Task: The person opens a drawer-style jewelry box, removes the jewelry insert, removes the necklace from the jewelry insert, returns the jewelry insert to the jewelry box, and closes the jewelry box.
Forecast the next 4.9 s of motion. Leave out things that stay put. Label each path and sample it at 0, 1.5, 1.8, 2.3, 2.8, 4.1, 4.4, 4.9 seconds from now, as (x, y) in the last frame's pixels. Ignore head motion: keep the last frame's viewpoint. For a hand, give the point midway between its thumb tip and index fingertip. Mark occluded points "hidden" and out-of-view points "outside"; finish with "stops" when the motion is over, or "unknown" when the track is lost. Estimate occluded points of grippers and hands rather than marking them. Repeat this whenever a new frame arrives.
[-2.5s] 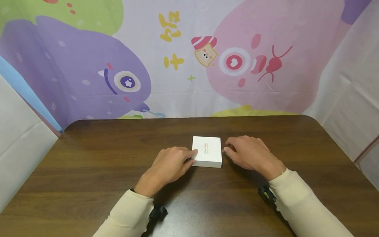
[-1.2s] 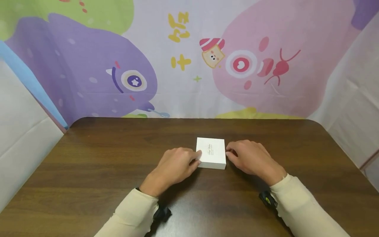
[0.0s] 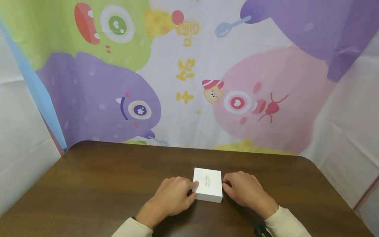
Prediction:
right hand: (220, 183) (223, 184) (224, 184) (225, 183) (224, 184) (228, 184) stops

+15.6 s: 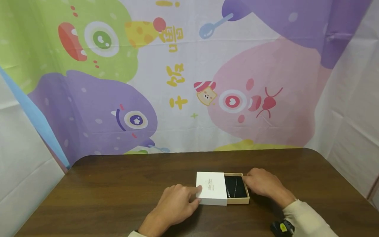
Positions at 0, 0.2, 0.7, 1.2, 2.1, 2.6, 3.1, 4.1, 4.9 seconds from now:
right hand: (243, 179) (243, 179) (244, 178) (245, 178) (249, 178) (249, 174) (248, 175) (243, 176) (243, 180)

